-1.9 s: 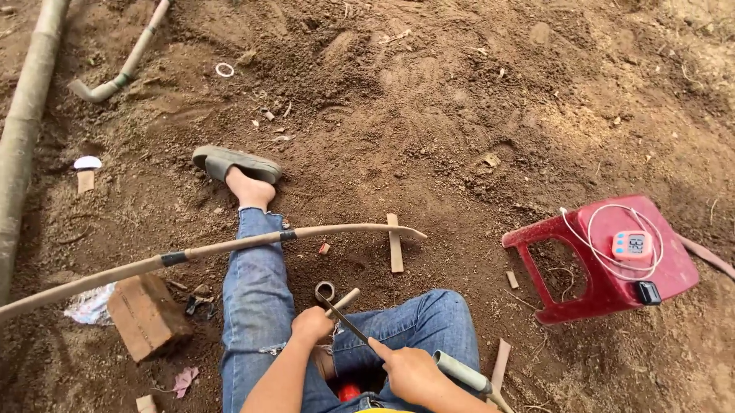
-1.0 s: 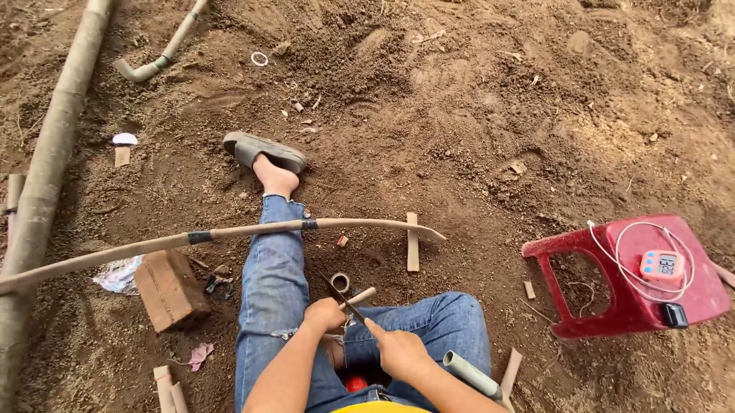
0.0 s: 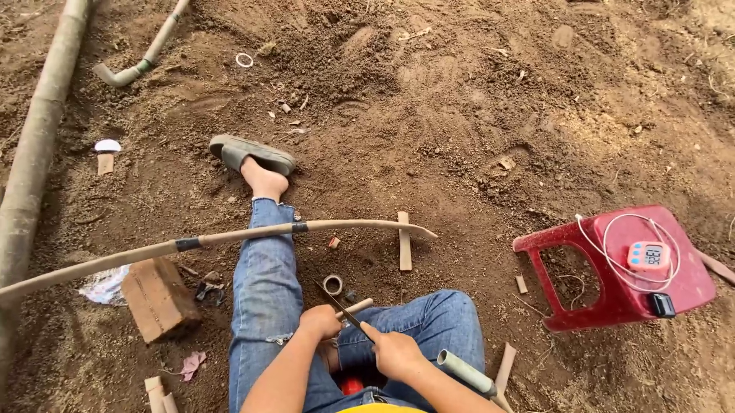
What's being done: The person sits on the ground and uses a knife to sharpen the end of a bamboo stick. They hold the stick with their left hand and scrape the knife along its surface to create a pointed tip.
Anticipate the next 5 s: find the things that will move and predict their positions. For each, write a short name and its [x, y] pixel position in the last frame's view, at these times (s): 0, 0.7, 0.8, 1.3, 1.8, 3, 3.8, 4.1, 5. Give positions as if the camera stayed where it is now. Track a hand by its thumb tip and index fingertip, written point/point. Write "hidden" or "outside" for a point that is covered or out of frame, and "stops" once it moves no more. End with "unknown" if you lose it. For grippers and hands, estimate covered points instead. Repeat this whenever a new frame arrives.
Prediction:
short bamboo stick: [353, 310] [349, 300] [351, 311] [346, 298] [344, 296] [350, 299] [345, 297] [354, 310] [351, 302]
left hand: [340, 327]/[331, 326] [339, 324]/[331, 322] [339, 331]/[330, 328] [340, 318]/[329, 319] [337, 317]/[329, 322] [339, 315]/[333, 319] [339, 313]/[329, 318] [343, 327]/[334, 328] [341, 317]/[333, 323]
right hand: [378, 348]/[364, 324] [394, 361]/[380, 335] [382, 350]/[368, 327] [399, 364]/[386, 337] [394, 363]/[381, 336] [383, 349]/[370, 325] [390, 361]/[378, 333] [382, 347]/[369, 324] [374, 341]/[362, 320]

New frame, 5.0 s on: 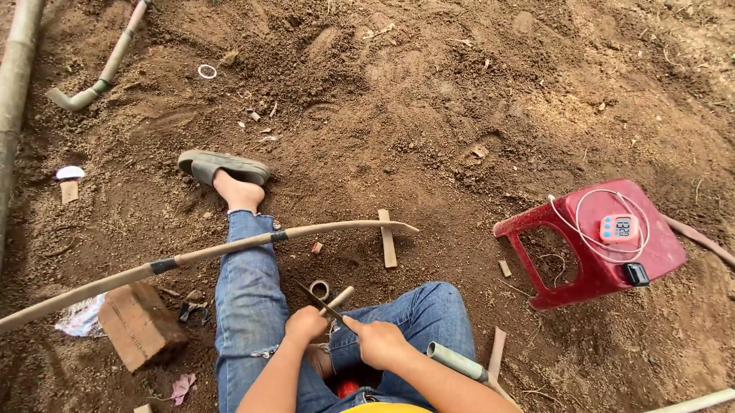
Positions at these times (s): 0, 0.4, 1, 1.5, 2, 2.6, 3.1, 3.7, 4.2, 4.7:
short bamboo stick: [335, 302] [334, 299] [337, 303] [337, 305] [332, 303] [341, 285] [325, 278] [326, 283] [333, 295] [342, 306]
long thin dark knife blade: [326, 307] [340, 315] [341, 319] [330, 310] [339, 319] [348, 312] [365, 336] [343, 328] [318, 296] [331, 311]
left hand: [326, 318]/[319, 324] [325, 318]/[318, 320] [325, 321]/[318, 324] [332, 319]/[320, 326] [327, 324]/[320, 329] [329, 304]/[321, 306] [315, 303]/[308, 279] [310, 308]/[304, 287] [317, 322]/[307, 321] [336, 328]/[326, 326]
right hand: [361, 339]/[347, 319] [381, 351]/[367, 328] [380, 357]/[366, 332] [368, 346]/[354, 325] [380, 356]/[364, 333] [369, 350]/[365, 324] [376, 348]/[363, 337] [368, 346]/[357, 335] [372, 342]/[363, 319] [380, 355]/[369, 324]

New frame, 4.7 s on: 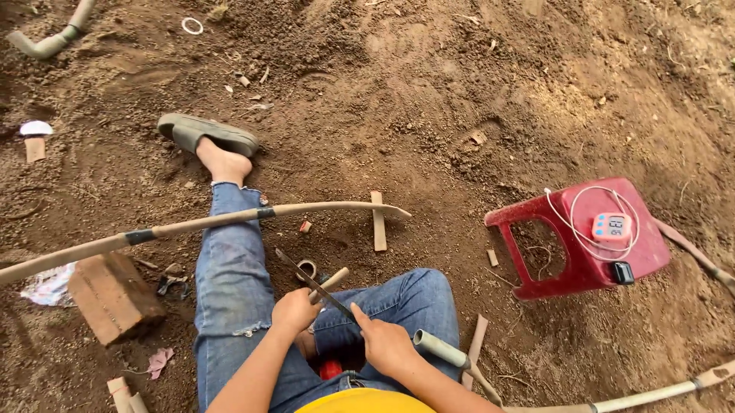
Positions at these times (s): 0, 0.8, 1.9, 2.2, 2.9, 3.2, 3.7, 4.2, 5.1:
short bamboo stick: [327, 285] [321, 283] [321, 284] [322, 288] [319, 279] [326, 288] [325, 292] [328, 294] [313, 281]
long thin dark knife blade: [319, 289] [297, 280] [321, 301] [300, 287] [318, 298] [308, 290] [313, 298] [317, 300] [319, 299]
right hand: [365, 335]/[356, 304] [346, 320]/[330, 298] [375, 343]/[357, 320] [345, 324]/[329, 303] [370, 339]/[351, 315] [350, 328]/[335, 307] [358, 341]/[341, 313] [364, 343]/[346, 317] [365, 345]/[348, 321]

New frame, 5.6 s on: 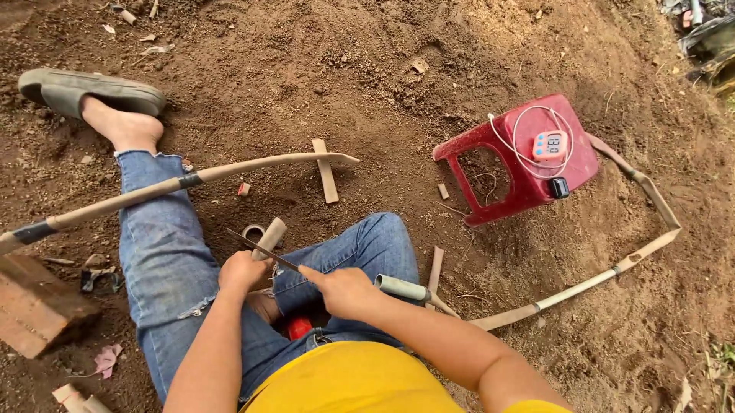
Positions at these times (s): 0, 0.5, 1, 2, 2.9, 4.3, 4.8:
short bamboo stick: [268, 240] [268, 237] [274, 241] [277, 242] [281, 244] [269, 239] [282, 246]
long thin dark knife blade: [269, 252] [267, 251] [266, 252] [265, 251] [276, 258] [284, 261] [287, 260]
right hand: [327, 286]/[302, 265] [322, 284]/[300, 263] [324, 284]/[302, 264] [319, 285]/[297, 263] [331, 284]/[309, 265] [340, 294]/[318, 271] [338, 294]/[314, 272]

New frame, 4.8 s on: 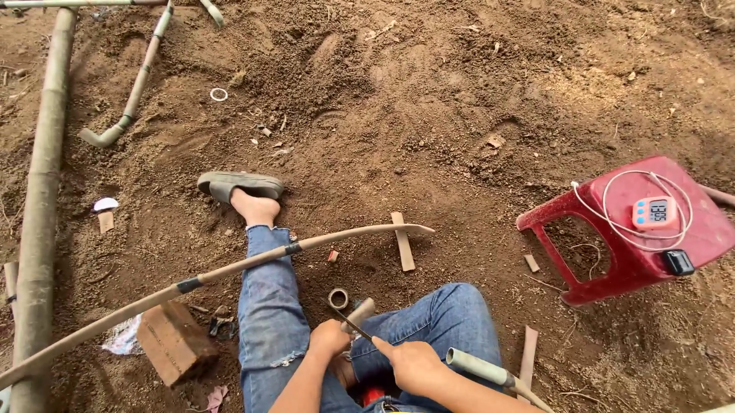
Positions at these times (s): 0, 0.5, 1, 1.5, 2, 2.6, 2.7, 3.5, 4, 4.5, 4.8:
short bamboo stick: [357, 315] [359, 316] [359, 315] [349, 304] [360, 314] [360, 316] [357, 312] [355, 297] [352, 287] stops
long thin dark knife blade: [353, 326] [349, 322] [344, 323] [352, 323] [348, 324] [343, 320] [340, 318] [346, 314] [347, 309] [353, 313] [354, 311]
left hand: [351, 338]/[341, 338] [350, 334]/[342, 337] [349, 335]/[342, 336] [349, 327]/[341, 329] [346, 336]/[342, 336] [350, 338]/[344, 336] [353, 327]/[340, 333] [352, 317]/[342, 321] [342, 306]/[344, 313] [334, 296]/[338, 306] [345, 303]/[344, 303]
right hand: [397, 366]/[377, 340] [388, 356]/[373, 334] [386, 354]/[369, 332] [398, 358]/[380, 334] [395, 358]/[376, 336] [386, 351]/[370, 330] [382, 352]/[366, 329] [400, 350]/[381, 328] [406, 351]/[385, 328] [414, 359]/[391, 337] [413, 356]/[390, 333]

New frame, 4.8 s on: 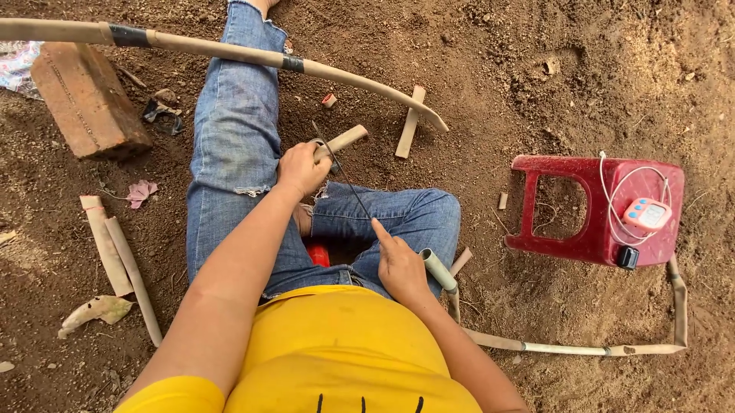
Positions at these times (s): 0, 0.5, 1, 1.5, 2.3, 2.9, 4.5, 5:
short bamboo stick: [339, 142] [335, 139] [336, 146] [338, 152] [330, 172] [326, 174] [331, 165] [330, 169]
long thin dark knife blade: [345, 178] [352, 173] [344, 177] [341, 177] [326, 171] [320, 167] [315, 172] hidden
left hand: [324, 160]/[318, 157] [323, 162]/[315, 149] [322, 165]/[316, 155] [325, 174]/[312, 170] [307, 186]/[301, 185] [307, 188]/[300, 186] [319, 188]/[310, 187] [317, 187]/[309, 185]
right hand: [385, 248]/[374, 219] [389, 250]/[379, 220] [384, 249]/[373, 220] [380, 246]/[368, 215] [359, 233]/[346, 196] [351, 230]/[341, 193] unknown

